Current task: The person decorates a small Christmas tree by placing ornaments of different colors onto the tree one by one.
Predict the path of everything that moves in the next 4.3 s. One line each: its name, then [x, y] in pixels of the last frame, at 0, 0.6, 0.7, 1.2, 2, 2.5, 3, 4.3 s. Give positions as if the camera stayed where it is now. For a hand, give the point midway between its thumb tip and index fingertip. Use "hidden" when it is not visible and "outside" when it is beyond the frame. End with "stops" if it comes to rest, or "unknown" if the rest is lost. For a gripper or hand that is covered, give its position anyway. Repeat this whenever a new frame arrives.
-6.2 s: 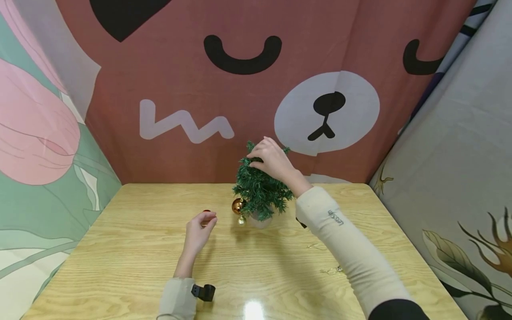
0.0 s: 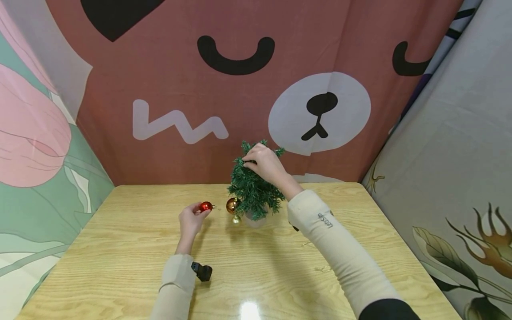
shiny red ball ornament: [206, 207] [209, 200] [209, 199] [212, 192] [216, 184] [216, 177] [218, 170] [222, 159]
left hand: [208, 207] [211, 200] [211, 198] [214, 192] [217, 183] [217, 175] [219, 169] [222, 158]

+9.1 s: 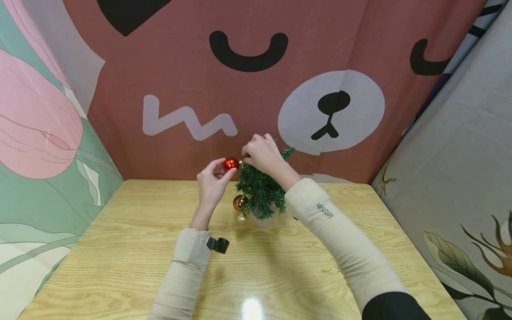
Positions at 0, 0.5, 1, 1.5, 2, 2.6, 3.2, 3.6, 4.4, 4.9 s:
shiny red ball ornament: [232, 164] [233, 167] [235, 171] [236, 174] [237, 177] [242, 180] stops
left hand: [233, 164] [234, 165] [237, 171] [238, 175] [239, 177] [238, 179] [239, 182] [244, 189] [262, 205] [269, 213]
right hand: [244, 159] [247, 158] [247, 159] [246, 157] [246, 157] [248, 157] [261, 156] [272, 164] [305, 184] [313, 198]

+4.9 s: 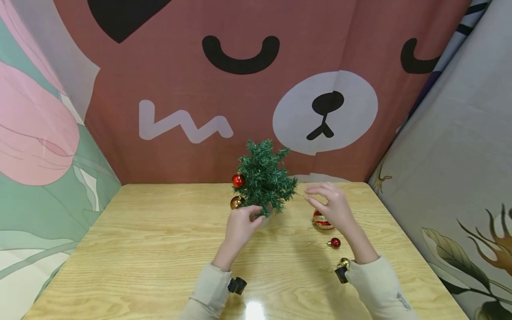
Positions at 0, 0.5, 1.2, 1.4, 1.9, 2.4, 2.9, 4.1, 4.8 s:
small gold ball ornament: [344, 263] [344, 263] [344, 263] [344, 263] [344, 263] [344, 263] [343, 264] [327, 249] [308, 236]
right hand: [308, 197] [324, 219] [339, 247] [343, 253] [348, 263] [346, 265] [343, 266] [325, 249] [308, 238]

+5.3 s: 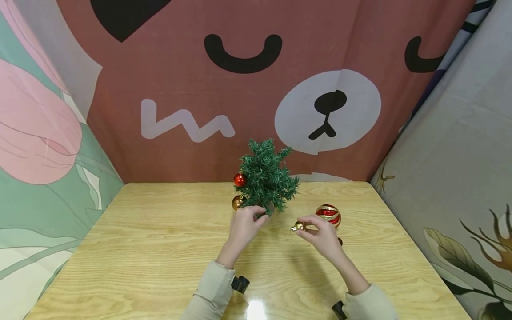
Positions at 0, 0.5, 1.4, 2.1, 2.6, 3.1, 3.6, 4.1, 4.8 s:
small gold ball ornament: [300, 226] [293, 219] [285, 209] [285, 206] [288, 208] [289, 210] [285, 217] [281, 222] [279, 220]
right hand: [299, 228] [292, 222] [283, 209] [285, 206] [288, 208] [288, 210] [284, 216] [280, 222] [278, 220]

